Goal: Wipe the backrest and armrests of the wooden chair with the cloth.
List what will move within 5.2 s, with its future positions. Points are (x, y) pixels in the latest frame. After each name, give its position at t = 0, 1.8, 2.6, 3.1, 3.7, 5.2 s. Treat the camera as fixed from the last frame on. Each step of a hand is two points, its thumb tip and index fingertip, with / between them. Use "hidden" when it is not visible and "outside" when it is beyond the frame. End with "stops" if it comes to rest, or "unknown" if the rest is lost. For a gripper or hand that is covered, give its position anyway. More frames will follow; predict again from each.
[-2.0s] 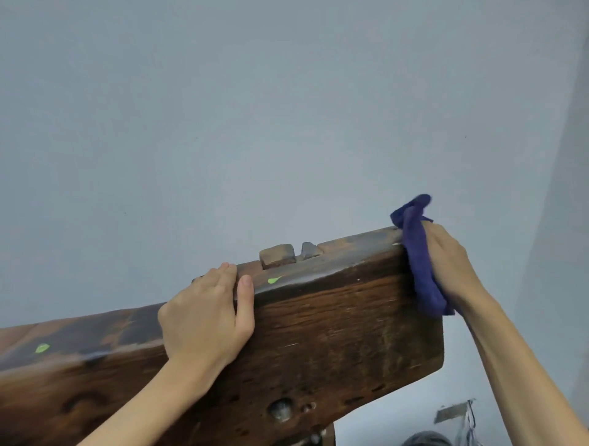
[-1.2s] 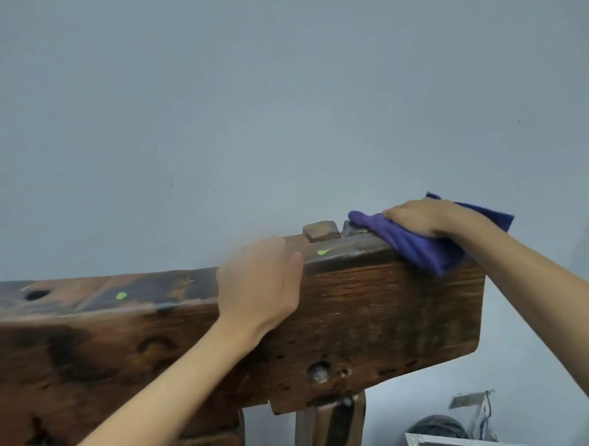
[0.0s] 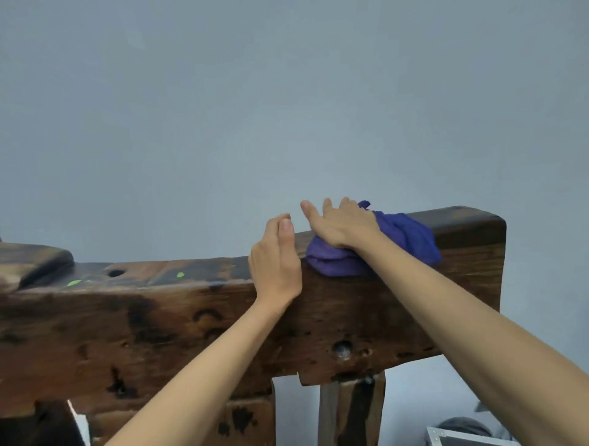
purple cloth: (382, 244) (412, 233) (99, 283) (164, 289) (159, 291) outside
left hand: (282, 220)/(292, 218) outside outside outside outside outside/(161, 430)
right hand: (306, 205)/(328, 205) (429, 220)/(436, 248) outside/(58, 276) (120, 242)/(148, 251) (114, 262)/(128, 281) (204, 417)/(186, 368)

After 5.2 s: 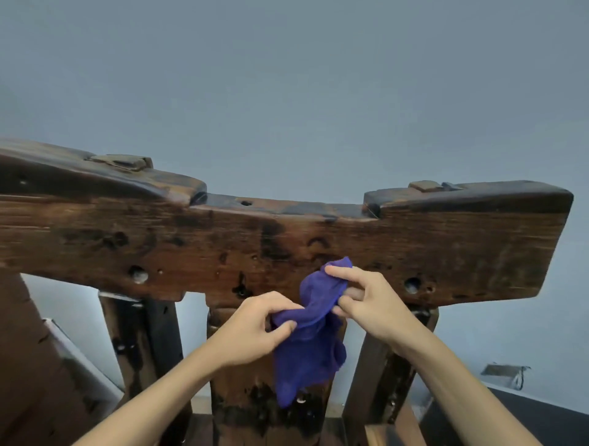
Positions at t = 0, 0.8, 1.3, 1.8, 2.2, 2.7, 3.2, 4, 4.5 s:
purple cloth: (310, 331) (266, 374) (251, 348) (255, 364) (281, 401) (277, 401) (339, 226) (258, 223) (213, 243)
left hand: (293, 322)/(308, 306) (276, 337)/(287, 305) (279, 286)/(264, 300) (229, 363)/(233, 360) (254, 327)/(253, 338) (255, 381)/(270, 358) (312, 185)/(302, 188) (131, 161)/(142, 161) (128, 164)/(140, 166)
right hand: (339, 301)/(324, 269) (298, 372)/(295, 306) (264, 335)/(268, 318) (280, 289)/(270, 297) (303, 332)/(302, 306) (300, 405)/(302, 384) (368, 182)/(376, 162) (205, 236)/(207, 206) (174, 241)/(167, 215)

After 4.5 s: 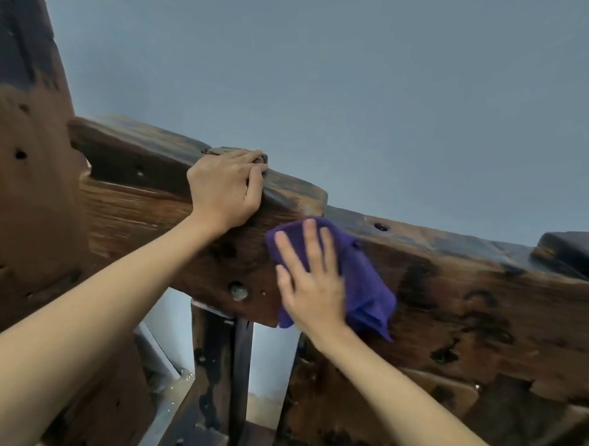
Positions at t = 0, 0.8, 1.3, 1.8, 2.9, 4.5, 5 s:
purple cloth: (341, 276) (526, 332) outside outside outside (545, 257) (556, 288)
left hand: (254, 164)/(262, 166) (531, 246)/(484, 265) (535, 247)/(539, 259) (537, 243)/(515, 250) (471, 265)/(452, 237) (404, 263)/(357, 219) (337, 212)/(321, 164)
right hand: (291, 264)/(288, 232) (449, 310)/(457, 275) outside outside outside (493, 232)/(473, 228) (498, 247)/(470, 239)

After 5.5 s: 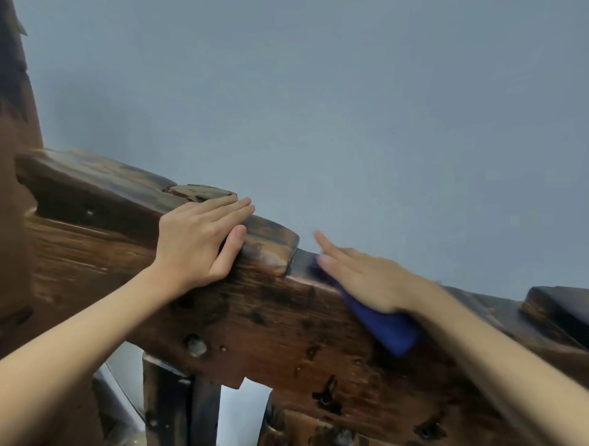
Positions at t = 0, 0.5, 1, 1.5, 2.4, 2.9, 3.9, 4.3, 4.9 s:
purple cloth: (379, 317) (345, 320) (352, 277) (425, 310) (427, 335) (218, 242) (88, 189) (113, 225) (286, 274)
left hand: (237, 219)/(249, 205) (247, 221)/(252, 214) (242, 224)/(247, 218) (240, 225)/(242, 218) (156, 283)/(151, 228) (92, 269)/(84, 220) (119, 279)/(79, 244) (80, 329)/(94, 298) (232, 299)/(237, 241)
right hand: (326, 250)/(316, 226) (302, 242)/(302, 253) (329, 236)/(327, 243) (412, 265)/(408, 276) (402, 293)/(392, 280) (140, 191)/(161, 191) (6, 136)/(15, 135) (55, 291)/(27, 269) (239, 292)/(242, 255)

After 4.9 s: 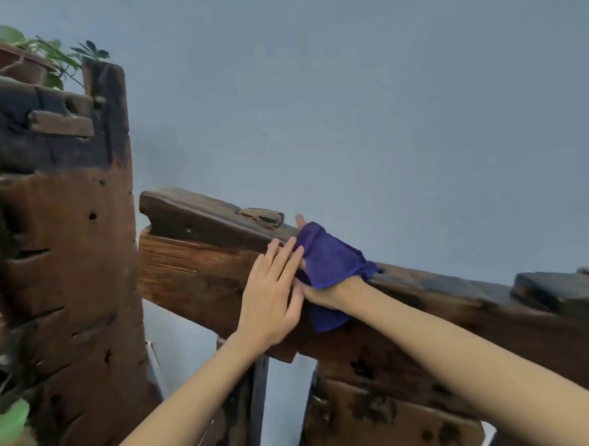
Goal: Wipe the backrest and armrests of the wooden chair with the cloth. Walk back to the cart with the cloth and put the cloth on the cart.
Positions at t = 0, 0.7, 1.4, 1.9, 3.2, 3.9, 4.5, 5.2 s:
purple cloth: (331, 269) (530, 362) outside outside outside hidden hidden hidden
left hand: (298, 284)/(299, 245) (403, 360)/(405, 345) outside/(564, 409) outside outside unknown
right hand: (300, 282)/(298, 257) (475, 358)/(493, 314) outside outside outside unknown

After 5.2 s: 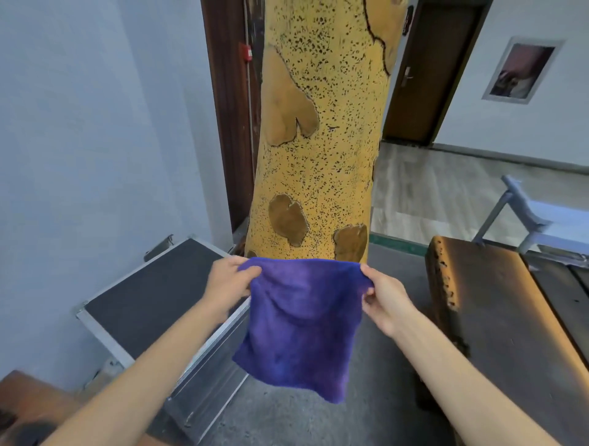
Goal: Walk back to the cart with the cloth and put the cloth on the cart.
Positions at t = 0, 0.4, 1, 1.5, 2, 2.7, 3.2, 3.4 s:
purple cloth: (302, 324) (313, 325) (296, 329) (346, 304) (420, 255) (436, 196) (444, 171) (443, 170)
left hand: (259, 272)/(260, 271) (326, 291)/(327, 279) (299, 293)/(313, 296) (338, 271)/(349, 272) (402, 234)/(413, 230) (427, 179)/(432, 179) (435, 162)/(440, 161) (436, 161)/(442, 158)
right hand: (358, 270)/(358, 273) (325, 273)/(308, 281) (316, 325)/(309, 309) (386, 313)/(398, 312) (450, 262)/(452, 258) (466, 192)/(464, 193) (465, 171)/(463, 172) (464, 169)/(463, 169)

